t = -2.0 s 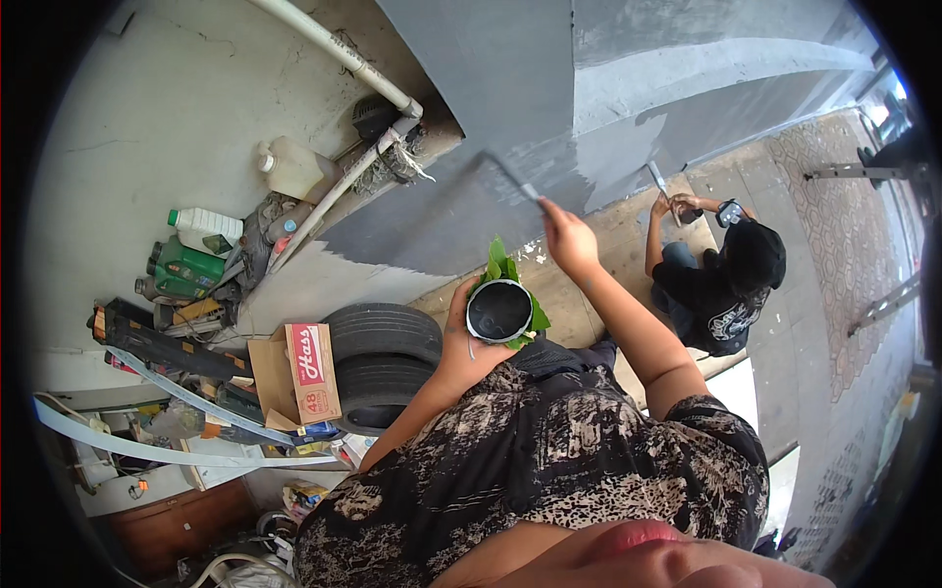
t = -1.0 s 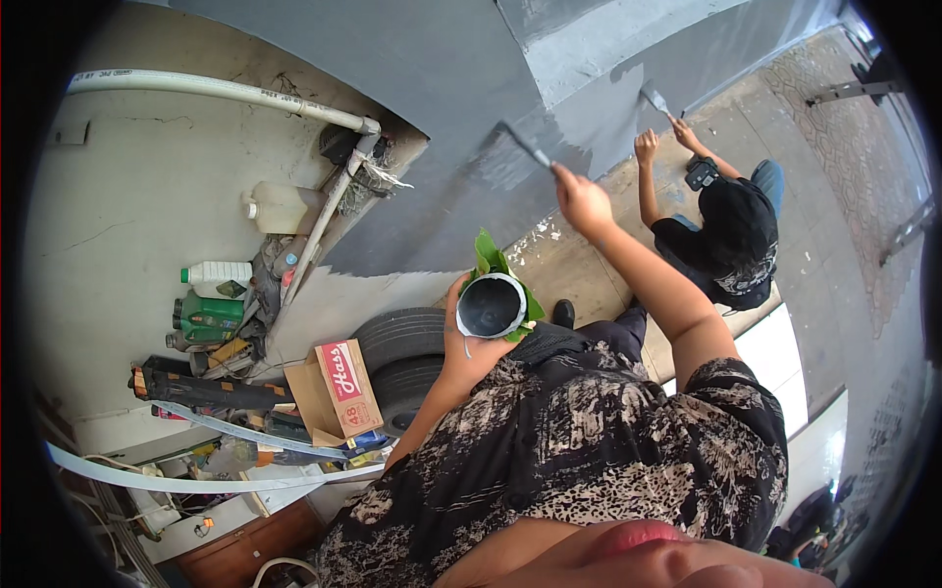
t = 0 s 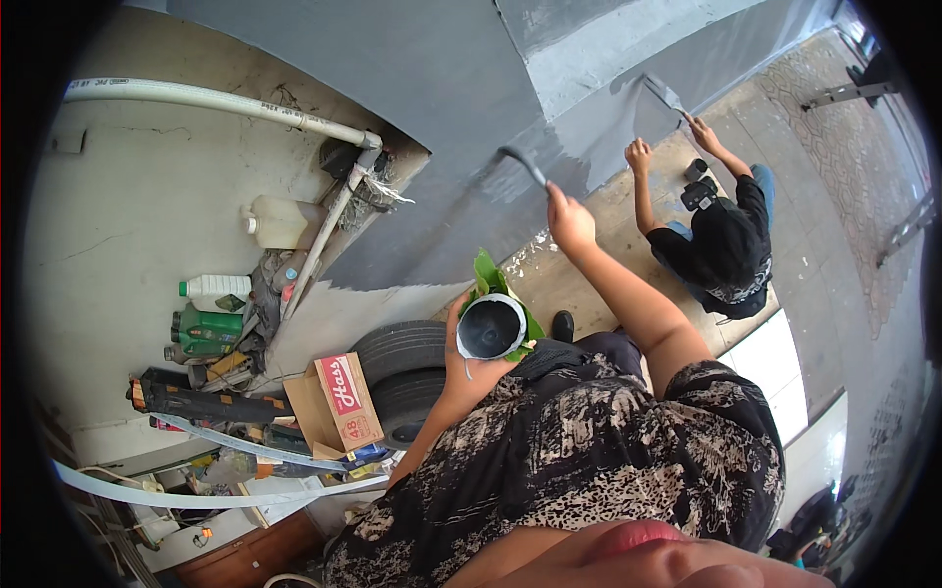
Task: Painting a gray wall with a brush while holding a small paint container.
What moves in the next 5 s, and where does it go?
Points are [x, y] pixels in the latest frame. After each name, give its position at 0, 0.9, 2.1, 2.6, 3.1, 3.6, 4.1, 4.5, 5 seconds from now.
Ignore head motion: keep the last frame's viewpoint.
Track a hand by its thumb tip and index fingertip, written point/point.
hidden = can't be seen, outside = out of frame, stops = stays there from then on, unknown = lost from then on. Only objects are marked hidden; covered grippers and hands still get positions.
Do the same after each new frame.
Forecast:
gray paintbrush: [531, 168] [504, 181] [500, 196] [504, 188] [495, 189] [513, 177] [537, 173] [570, 133] [568, 131]
left hand: [535, 348]/[481, 292] [523, 353]/[466, 296] [518, 348]/[461, 295] [515, 338]/[458, 284] [519, 338]/[463, 282] stops
right hand: [546, 207]/[545, 188] [529, 212]/[522, 194] [533, 216]/[525, 203] [538, 205]/[530, 191] [533, 209]/[525, 194] [549, 198]/[542, 183] [568, 197]/[562, 182] [596, 163]/[591, 149] [591, 161]/[584, 145]

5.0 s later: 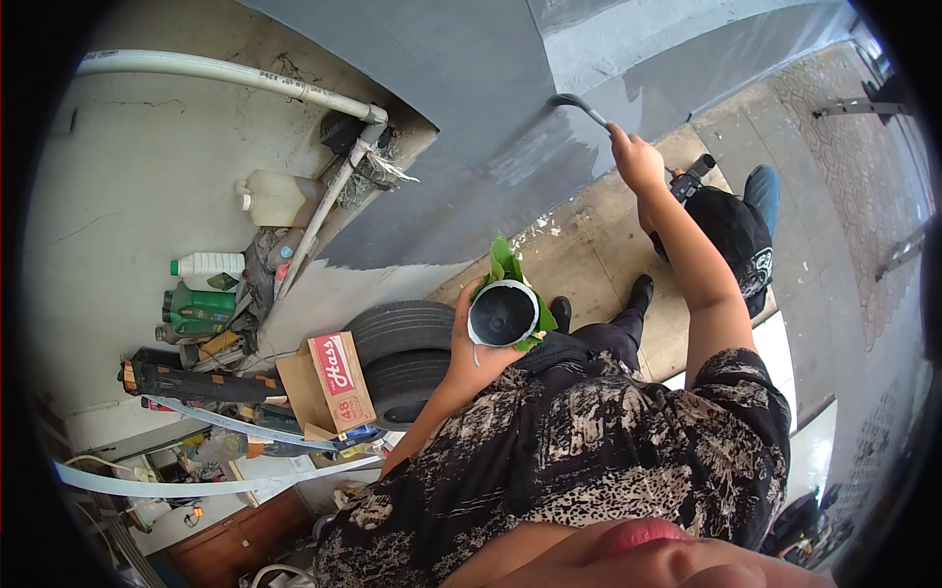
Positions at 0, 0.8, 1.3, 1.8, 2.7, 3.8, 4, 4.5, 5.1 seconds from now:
gray paintbrush: [592, 113] [508, 179] [511, 166] [564, 137] [581, 119] [533, 160] [553, 157] [534, 165] [517, 179]
small paint cup with green leaves: [503, 312] [498, 308] [487, 296] [499, 294] [547, 276] [548, 277] [540, 283] stops
left hand: [542, 338]/[485, 276] [528, 334]/[477, 278] [514, 323]/[465, 266] [523, 320]/[476, 263] [574, 304]/[530, 241] [568, 305]/[531, 238] [563, 310]/[523, 244] stops
right hand: [614, 146]/[607, 129] [542, 197]/[532, 183] [537, 192]/[532, 178] [578, 168]/[577, 154] [599, 147]/[594, 131] [560, 181]/[551, 167] [572, 180]/[569, 166] [551, 191]/[548, 177] [545, 197]/[537, 184]

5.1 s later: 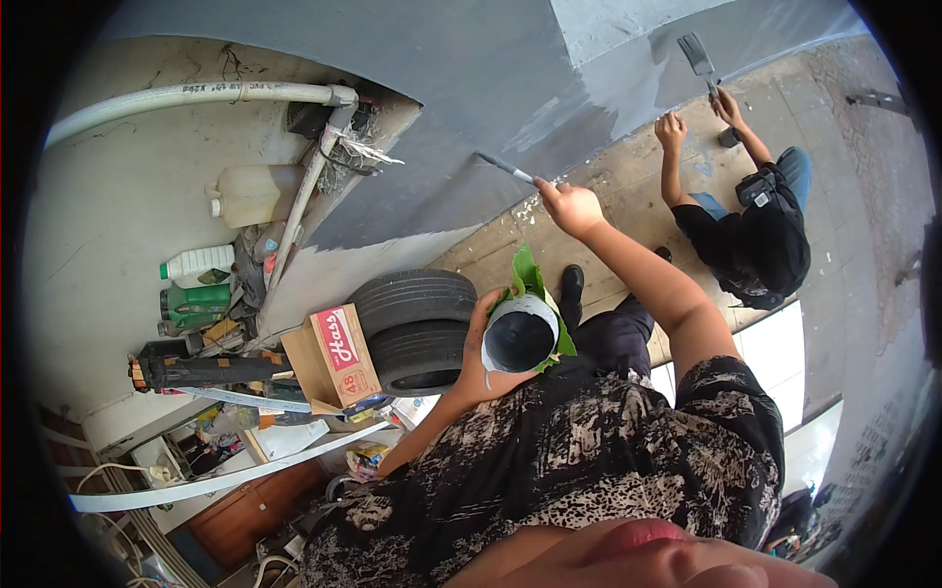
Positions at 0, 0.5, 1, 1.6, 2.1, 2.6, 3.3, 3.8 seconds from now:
gray paintbrush: [515, 172] [546, 156] [576, 138] [610, 115] [603, 114] [615, 104] [616, 103] [598, 124]
small paint cup with green leaves: [520, 334] [522, 332] [529, 325] [541, 316] [547, 319] [539, 313] [538, 322] [539, 326]
left hand: [547, 364]/[505, 290] [550, 362]/[509, 287] [557, 358]/[517, 281] [566, 351]/[527, 272] [574, 354]/[534, 274] [564, 347]/[524, 268] [561, 356]/[522, 279] [564, 360]/[526, 282]
right hand: [549, 195]/[539, 179] [575, 183]/[571, 168] [606, 166]/[602, 150] [611, 155]/[613, 139] [603, 159]/[608, 142] [627, 144]/[626, 129] [626, 132]/[627, 119] [601, 157]/[603, 145]

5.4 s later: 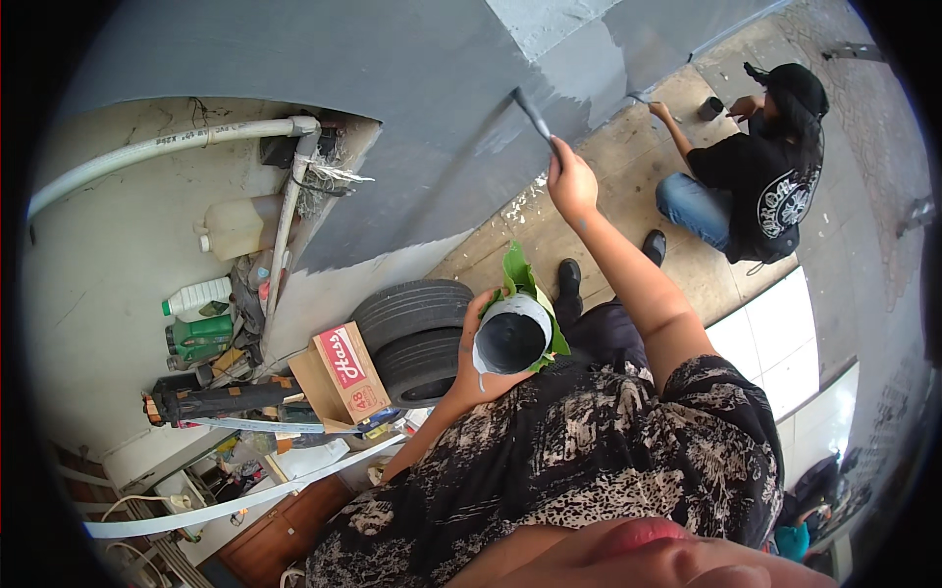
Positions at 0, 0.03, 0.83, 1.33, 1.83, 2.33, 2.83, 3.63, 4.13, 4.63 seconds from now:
gray paintbrush: [537, 121] [541, 116] [562, 99] [550, 66] [564, 60] [579, 67] [602, 142] [510, 315] [494, 326] [453, 333]
small paint cup with green leaves: [512, 334] [512, 334] [518, 329] [532, 320] [540, 312] [532, 310] [461, 334] [333, 366] [283, 363] [326, 363]
left hand: [542, 361]/[496, 290] [542, 362]/[495, 291] [546, 359]/[497, 282] [563, 352]/[516, 276] [570, 346]/[525, 267] [564, 341]/[515, 265] [513, 355]/[444, 291] [366, 391]/[317, 350] [308, 376]/[276, 354] [347, 381]/[320, 353]
right hand: [552, 156]/[553, 138] [553, 154]/[555, 136] [576, 125]/[575, 123] [573, 94]/[570, 93] [591, 96]/[584, 94] [595, 103]/[589, 102] [623, 177]/[618, 179] [531, 354]/[535, 344] [515, 362]/[520, 353] [475, 363]/[484, 353]

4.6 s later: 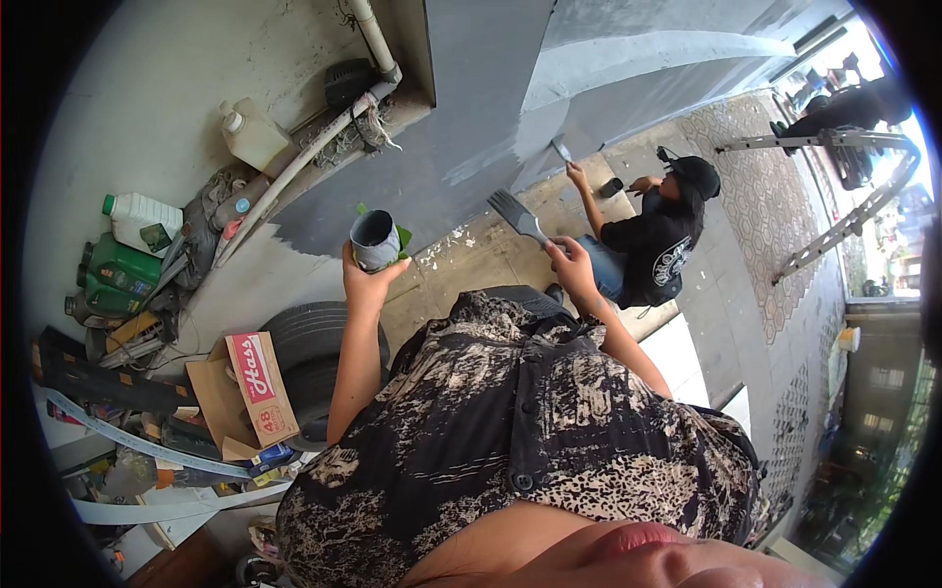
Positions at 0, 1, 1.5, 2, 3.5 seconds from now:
gray paintbrush: [524, 222] [534, 181] [471, 216] [471, 238] [521, 164]
small paint cup with green leaves: [375, 240] [396, 201] [406, 203] [444, 226] [490, 172]
left hand: [404, 259]/[362, 232] [410, 218]/[372, 178] [406, 223]/[383, 180] [424, 236]/[425, 195] [491, 187]/[476, 156]
right hand: [546, 245]/[546, 244] [564, 221]/[569, 207] [527, 241]/[519, 221] [500, 251]/[487, 241] [550, 187]/[546, 170]

